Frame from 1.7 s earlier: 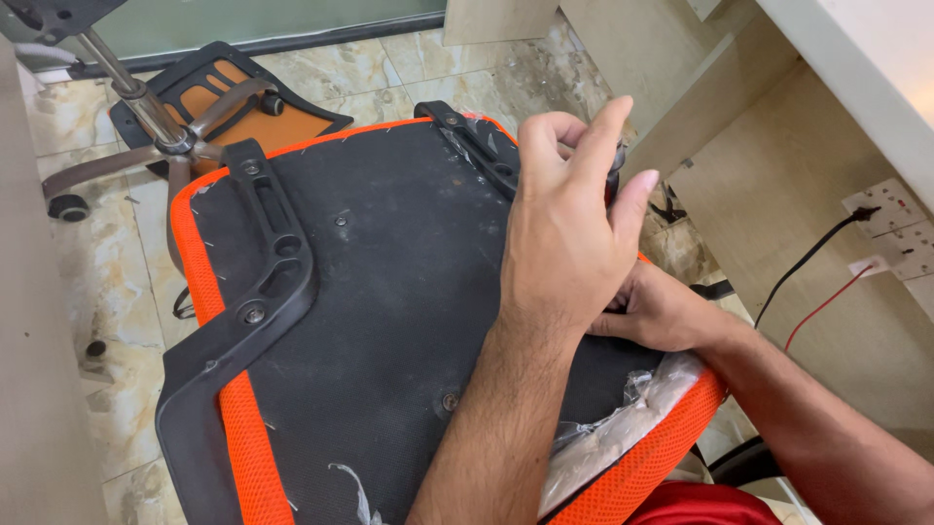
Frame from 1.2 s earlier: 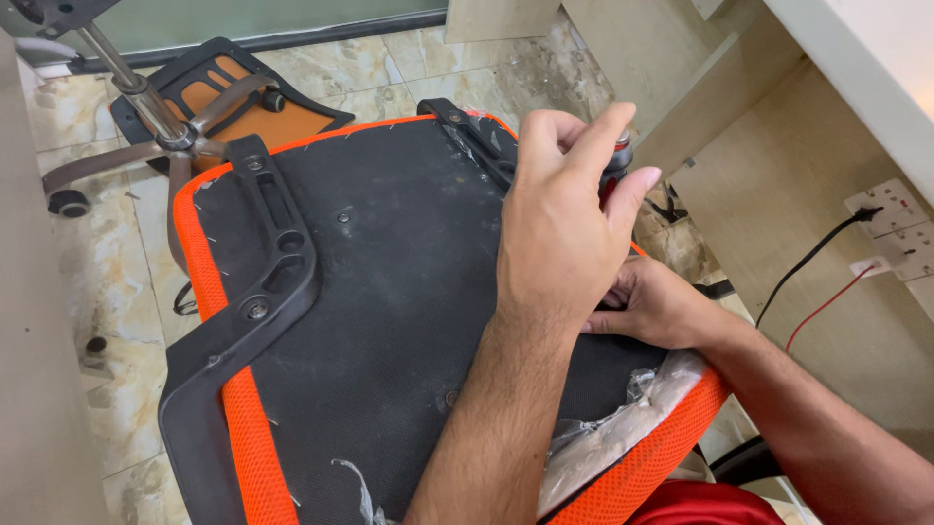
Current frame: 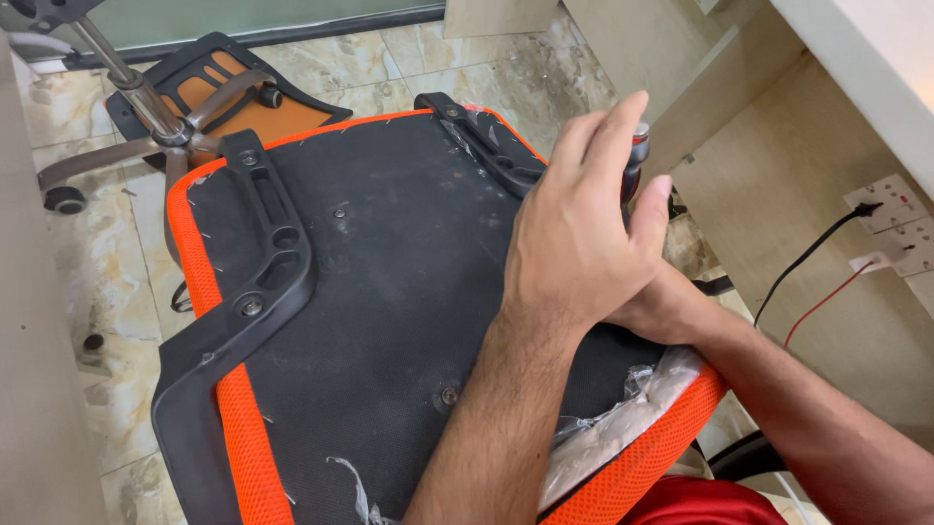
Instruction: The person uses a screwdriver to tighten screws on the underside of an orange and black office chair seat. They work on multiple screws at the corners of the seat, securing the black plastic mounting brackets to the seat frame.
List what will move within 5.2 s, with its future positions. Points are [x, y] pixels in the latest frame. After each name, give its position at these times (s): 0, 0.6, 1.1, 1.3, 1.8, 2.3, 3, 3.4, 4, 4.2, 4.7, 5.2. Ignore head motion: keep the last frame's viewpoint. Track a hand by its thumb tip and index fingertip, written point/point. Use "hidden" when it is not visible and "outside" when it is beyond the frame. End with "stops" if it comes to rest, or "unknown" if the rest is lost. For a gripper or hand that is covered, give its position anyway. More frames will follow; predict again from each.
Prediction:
black and red screwdriver: [632, 172] [656, 169] [645, 163] [637, 172] [638, 178] [620, 164] [633, 165] [615, 178] [604, 173] [587, 184] [618, 212] [608, 265]
left hand: [658, 183]/[635, 99] [666, 194]/[659, 101] [660, 187]/[644, 97] [663, 193]/[641, 115] [661, 198]/[647, 117] [649, 164]/[628, 103] [645, 178]/[636, 100] [644, 186]/[635, 96] [629, 182]/[599, 100] [615, 180]/[580, 105] [647, 211]/[614, 136] [642, 249]/[610, 184]
right hand: [577, 311]/[564, 261] [583, 312]/[570, 268] [575, 313]/[565, 264] [572, 312]/[563, 263] [568, 311]/[561, 258] [576, 309]/[562, 267] [586, 301]/[574, 271] [580, 308]/[570, 290] [576, 318]/[563, 305] [586, 305]/[562, 296] [588, 318]/[572, 312] [605, 344]/[593, 337]

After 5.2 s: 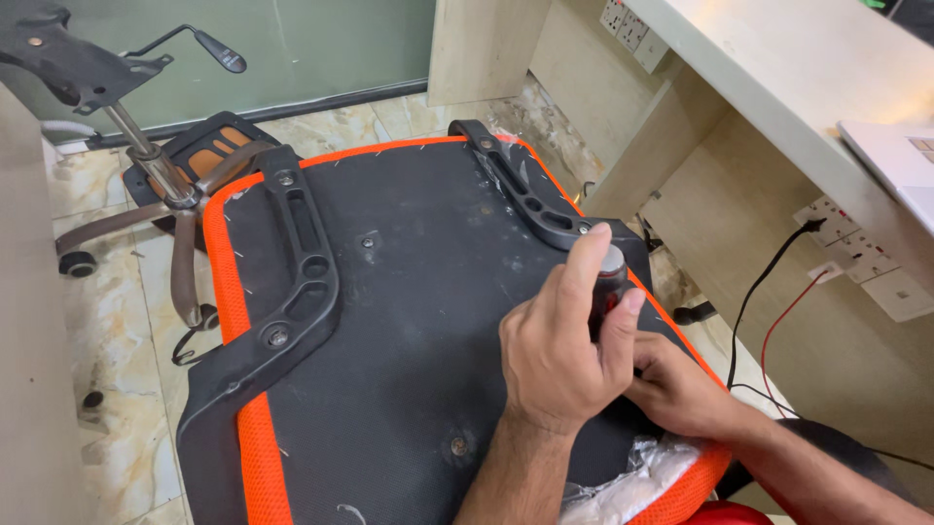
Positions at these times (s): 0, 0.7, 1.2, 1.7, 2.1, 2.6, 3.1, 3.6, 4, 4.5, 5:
black and red screwdriver: [604, 303] [588, 319] [598, 299] [629, 296] [637, 302] [429, 305] [410, 300] [411, 306] [408, 306] [423, 305] [409, 300]
left hand: [637, 286]/[600, 223] [618, 305]/[557, 242] [628, 290]/[569, 225] [664, 304]/[609, 268] [667, 312]/[621, 274] [435, 271]/[432, 266] [418, 269]/[411, 260] [422, 274]/[415, 272] [422, 276]/[418, 279] [432, 274]/[422, 269] [417, 267]/[412, 260]
right hand: [604, 380]/[591, 373] [620, 386]/[595, 374] [599, 378]/[582, 364] [598, 381]/[593, 344] [601, 391]/[600, 350] [521, 331]/[510, 317] [430, 219]/[435, 175] [478, 181]/[504, 149] [484, 192]/[494, 169] [435, 219]/[430, 192] [420, 247]/[401, 189]

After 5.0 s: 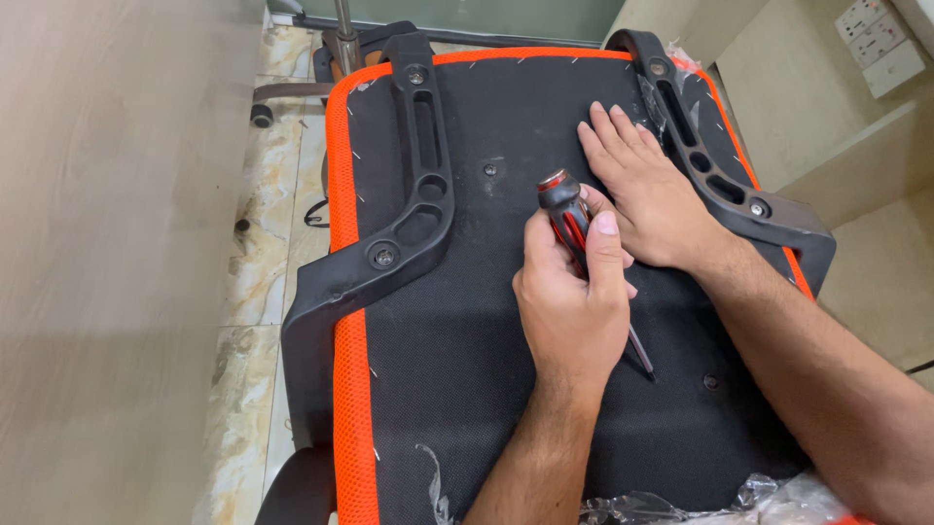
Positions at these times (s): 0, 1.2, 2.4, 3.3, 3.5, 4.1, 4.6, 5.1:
black and red screwdriver: [578, 245] [559, 234] [515, 210] [428, 87] [415, 75] [456, 62] [515, 40] [549, 38]
left hand: [608, 212]/[592, 204] [586, 203]/[574, 205] [540, 186]/[519, 174] [454, 55]/[426, 52] [441, 33]/[359, 7] [504, 24]/outside [572, 27]/outside [591, 42]/outside
right hand: [581, 195]/[583, 126] [582, 226]/[578, 155] [517, 206]/[508, 177] [515, 189]/[514, 176] [517, 193]/[514, 177] [519, 199]/[517, 178] [519, 189]/[514, 170] [516, 187]/[514, 170]

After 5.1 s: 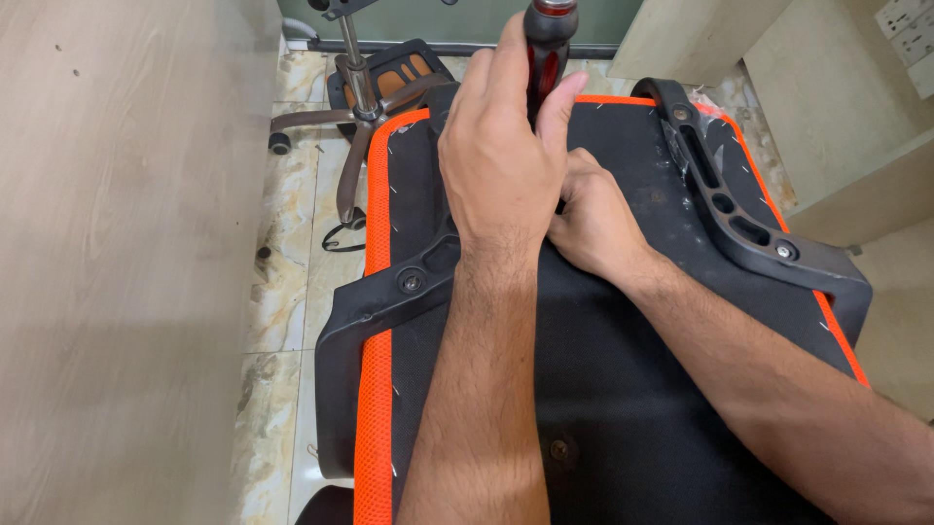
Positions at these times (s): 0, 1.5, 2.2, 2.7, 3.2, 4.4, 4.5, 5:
black and red screwdriver: [543, 76] [556, 80] [554, 75] [577, 64] [563, 20] [567, 36] [575, 38] [526, 41]
left hand: [582, 77]/[526, 19] [583, 98]/[541, 30] [567, 97]/[545, 38] [595, 92]/[552, 24] [578, 42]/outside [646, 67]/[616, 2] [633, 63]/outside [617, 69]/outside
right hand: [524, 208]/[522, 192] [525, 202]/[523, 181] [525, 202]/[527, 185] [519, 202]/[524, 155] [516, 205]/[514, 193] [511, 210]/[514, 169] [512, 208]/[515, 170] [511, 205]/[517, 153]

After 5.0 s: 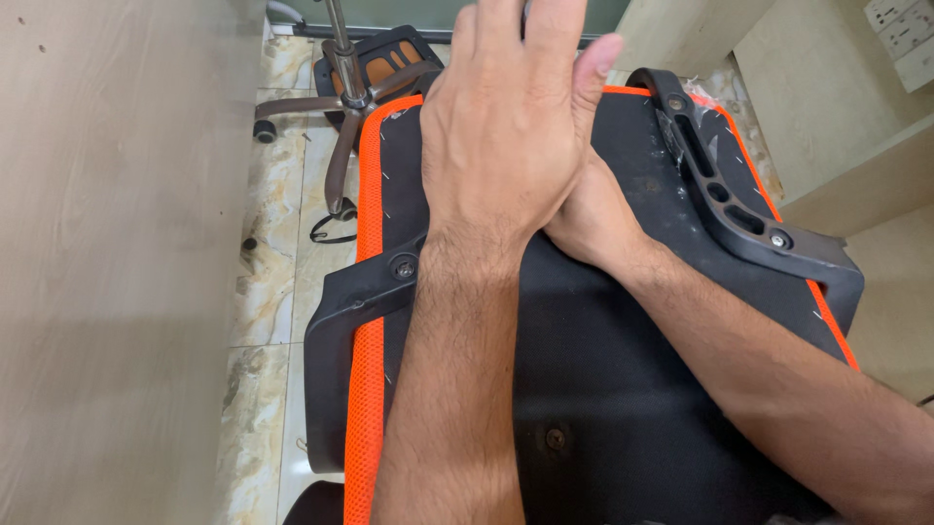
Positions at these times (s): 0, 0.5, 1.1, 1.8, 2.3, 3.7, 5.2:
black and red screwdriver: [525, 17] [552, 45] [511, 34] [541, 28] [555, 7] [550, 17] [548, 22]
left hand: [619, 48]/outside [595, 43]/outside [594, 56]/outside [580, 68]/outside [601, 45]/outside [603, 36]/outside [601, 36]/outside
right hand: [507, 193]/[513, 140] [514, 203]/[504, 184] [506, 199]/[502, 159] [504, 185]/[518, 117] [501, 192]/[508, 146] [506, 194]/[511, 157] [505, 196]/[507, 160]

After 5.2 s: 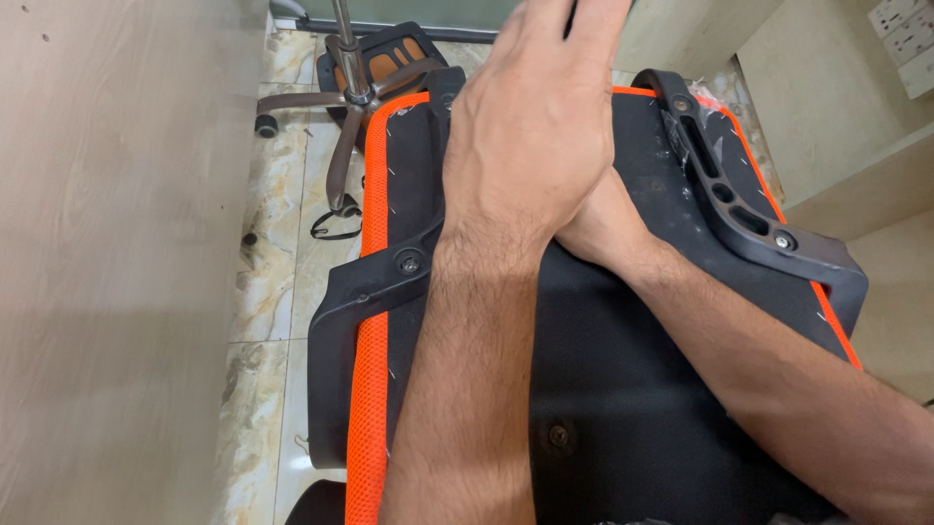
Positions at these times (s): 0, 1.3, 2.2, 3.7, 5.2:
black and red screwdriver: [569, 20] [611, 23] [586, 22] [557, 41] [595, 42]
left hand: [622, 37]/outside [660, 43]/outside [647, 50]/[621, 4] [631, 72]/outside [655, 74]/outside

